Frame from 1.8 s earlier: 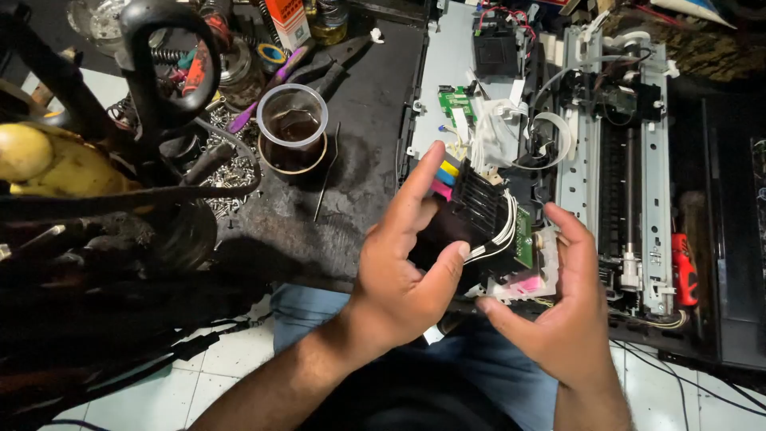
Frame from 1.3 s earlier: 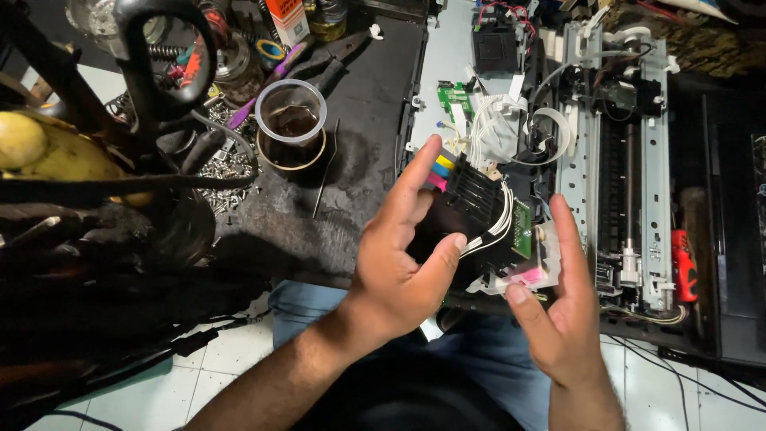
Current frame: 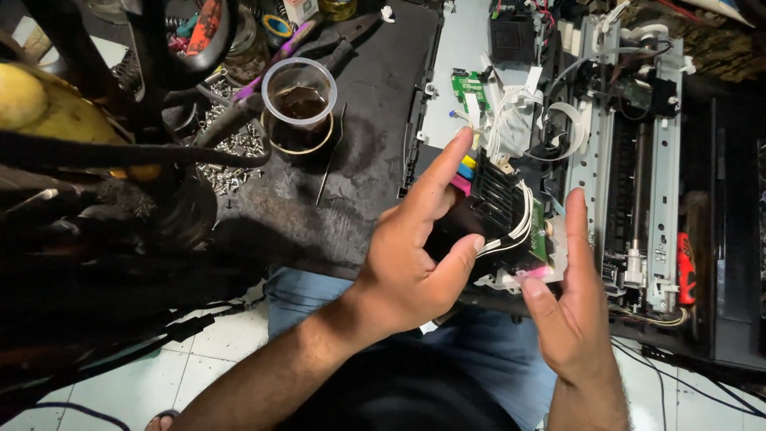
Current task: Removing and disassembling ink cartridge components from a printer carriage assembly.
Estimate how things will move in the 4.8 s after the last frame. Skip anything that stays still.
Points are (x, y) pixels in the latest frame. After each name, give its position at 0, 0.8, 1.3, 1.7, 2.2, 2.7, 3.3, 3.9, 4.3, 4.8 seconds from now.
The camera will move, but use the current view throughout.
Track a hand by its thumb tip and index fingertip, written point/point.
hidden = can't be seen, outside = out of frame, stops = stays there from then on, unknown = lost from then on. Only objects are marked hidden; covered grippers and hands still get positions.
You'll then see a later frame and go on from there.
left hand: (472, 235)/(461, 139) (495, 250)/(471, 129) (496, 226)/(477, 151) (501, 225)/(477, 149) (498, 232)/(476, 148) (505, 232)/(483, 144) (493, 216)/(467, 139) (484, 197)/(470, 139) (485, 205)/(459, 137) (490, 206)/(462, 136)
right hand: (533, 275)/(578, 195) (522, 279)/(573, 192) (524, 282)/(584, 191) (522, 286)/(586, 192) (520, 287)/(583, 191) (509, 292)/(581, 191) (534, 278)/(598, 190) (524, 284)/(601, 199) (535, 274)/(594, 221) (529, 275)/(573, 211)

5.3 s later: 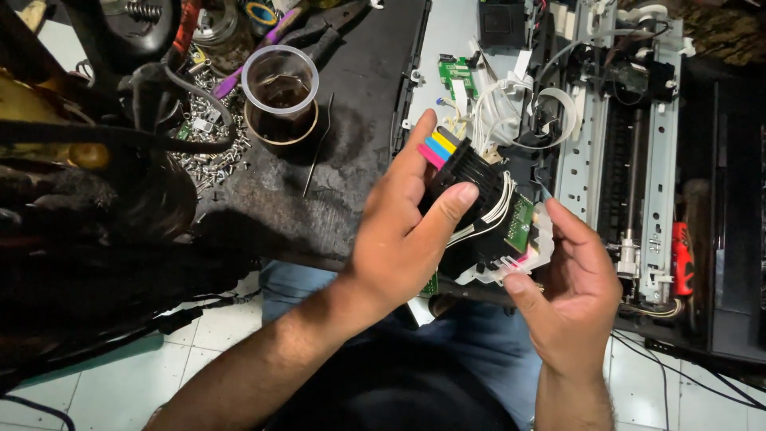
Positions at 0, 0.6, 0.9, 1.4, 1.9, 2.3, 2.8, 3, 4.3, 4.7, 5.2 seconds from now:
black ink cartridge holder assembly with coloured tabs: (481, 204) (481, 205) (482, 206) (477, 210) (475, 213) (477, 215) (476, 217) (479, 217) (492, 213) (504, 214) (479, 205)
narrow green circuit board on white wires: (430, 286) (431, 284) (435, 285) (430, 288) (424, 293) (421, 299) (416, 298) (412, 300) (453, 279) (466, 278) (485, 278)
left hand: (464, 186)/(425, 116) (456, 186)/(421, 114) (460, 190)/(429, 117) (459, 192)/(429, 116) (460, 191)/(429, 118) (462, 192)/(434, 118) (469, 196)/(446, 125) (472, 195)/(450, 125) (470, 189)/(452, 125) (497, 212)/(456, 124) (450, 198)/(394, 118)
right hand: (506, 274)/(554, 202) (522, 290)/(611, 240) (526, 398)/(531, 383) (494, 287)/(525, 268) (523, 275)/(522, 264) (519, 280)/(517, 268) (516, 278)/(509, 275) (508, 279)/(511, 278) (528, 302)/(618, 238) (519, 276)/(567, 221) (532, 296)/(595, 241)

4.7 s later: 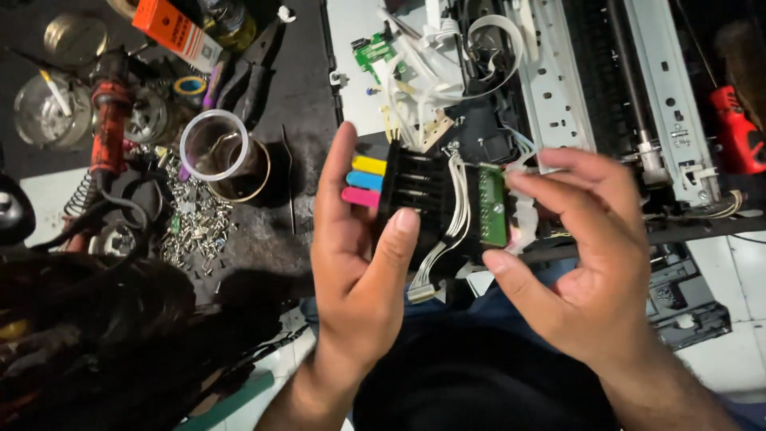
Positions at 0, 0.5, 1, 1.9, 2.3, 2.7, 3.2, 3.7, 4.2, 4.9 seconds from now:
black ink cartridge holder assembly with coloured tabs: (437, 201) (407, 203) (419, 202) (426, 185) (431, 178) (427, 173) (422, 166) (422, 167) (422, 167) (419, 157)
narrow green circuit board on white wires: (418, 284) (431, 281) (442, 272) (456, 262) (453, 261) (446, 279) (481, 250) (490, 222) (488, 207) (485, 201)
left hand: (408, 212)/(345, 133) (342, 225)/(282, 156) (339, 218)/(302, 118) (340, 186)/(361, 173) (346, 182)/(368, 135) (341, 175)/(364, 126) (341, 175)/(361, 125) (344, 179)/(361, 121) (342, 175)/(358, 119) (341, 169)/(352, 111)
right hand: (491, 252)/(517, 177) (519, 266)/(567, 182) (513, 286)/(580, 157) (474, 285)/(519, 265) (446, 252)/(487, 236) (452, 267)/(475, 262) (496, 271)/(498, 213) (516, 211)/(491, 181) (524, 168)/(523, 161) (503, 158)/(499, 157)

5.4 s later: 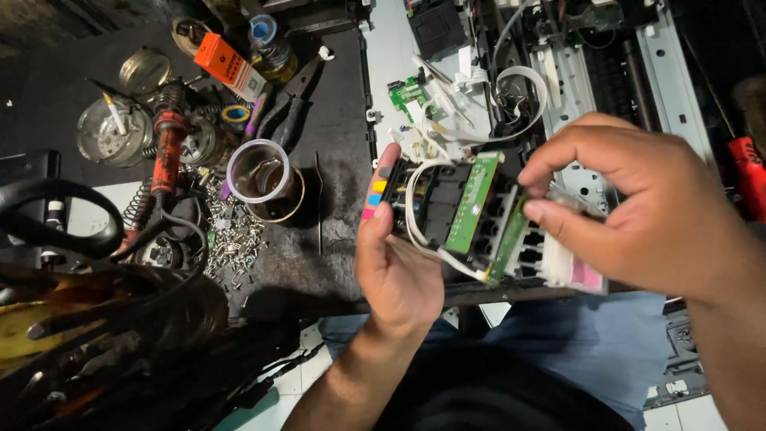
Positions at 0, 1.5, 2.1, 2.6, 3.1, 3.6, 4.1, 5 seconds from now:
narrow green circuit board on white wires: (510, 239) (521, 264) (537, 270) (525, 258) (528, 263) (554, 267) (538, 290) (541, 272)
left hand: (380, 208)/(393, 151) (388, 219)/(379, 146) (398, 226)/(376, 149) (396, 224)/(371, 150) (388, 222)/(368, 153) (411, 223)/(358, 165) (419, 244)/(363, 179) (393, 245)/(360, 184)
right hand: (532, 206)/(528, 185) (473, 274)/(547, 223) (490, 287)/(568, 248) (496, 270)/(546, 199) (477, 280)/(552, 227) (516, 271)/(546, 257) (506, 275)/(545, 272) (558, 284)/(637, 236)

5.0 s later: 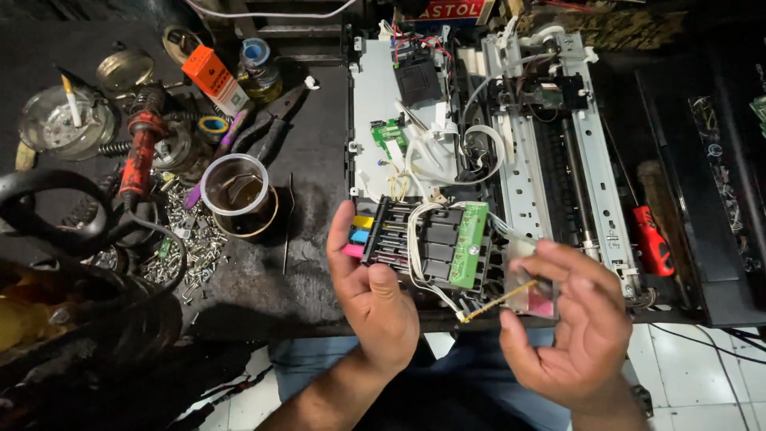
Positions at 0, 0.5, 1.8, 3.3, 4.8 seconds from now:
narrow green circuit board on white wires: (498, 302) (499, 295) hidden hidden (507, 258)
left hand: (375, 268)/(343, 209) (377, 272)/(348, 210) (431, 280)/(371, 225) (440, 283)/(359, 217) (412, 282)/(338, 190)
right hand: (510, 314)/(575, 275) (506, 307)/(540, 246) (459, 347)/(453, 314) (478, 350)/(471, 346) (500, 314)/(517, 255)

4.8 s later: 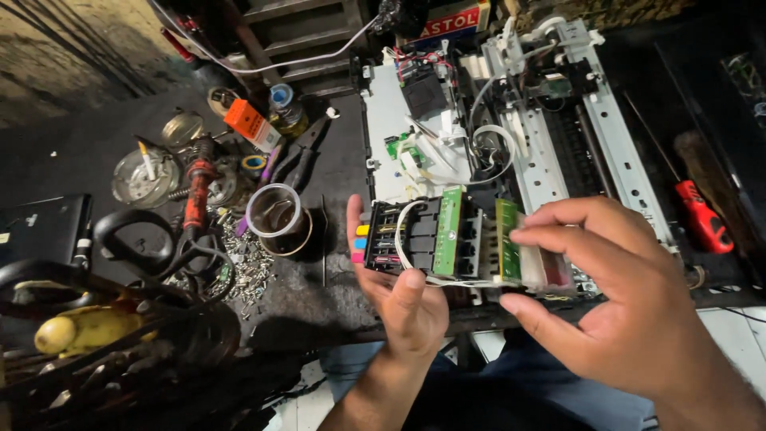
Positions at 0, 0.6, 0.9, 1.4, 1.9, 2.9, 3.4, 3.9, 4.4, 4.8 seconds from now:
narrow green circuit board on white wires: (507, 242) (503, 282) (505, 255) (499, 245) (488, 244) (478, 249) (480, 250) (483, 247) stops
left hand: (418, 271)/(352, 200) (422, 268)/(346, 197) (412, 265)/(353, 195) (411, 269)/(359, 194) (414, 265)/(366, 192) (407, 259)/(372, 185) (413, 258)/(376, 185) (412, 257)/(378, 185) (412, 249)/(376, 185) (410, 251)/(376, 186)
right hand: (509, 295)/(516, 237) (473, 321)/(491, 237) (484, 284)/(500, 209) (482, 298)/(498, 194) (472, 296)/(485, 193) (448, 304)/(495, 197) (449, 299)/(494, 219) (459, 293)/(490, 208) (452, 269)/(499, 205) (463, 279)/(496, 213)

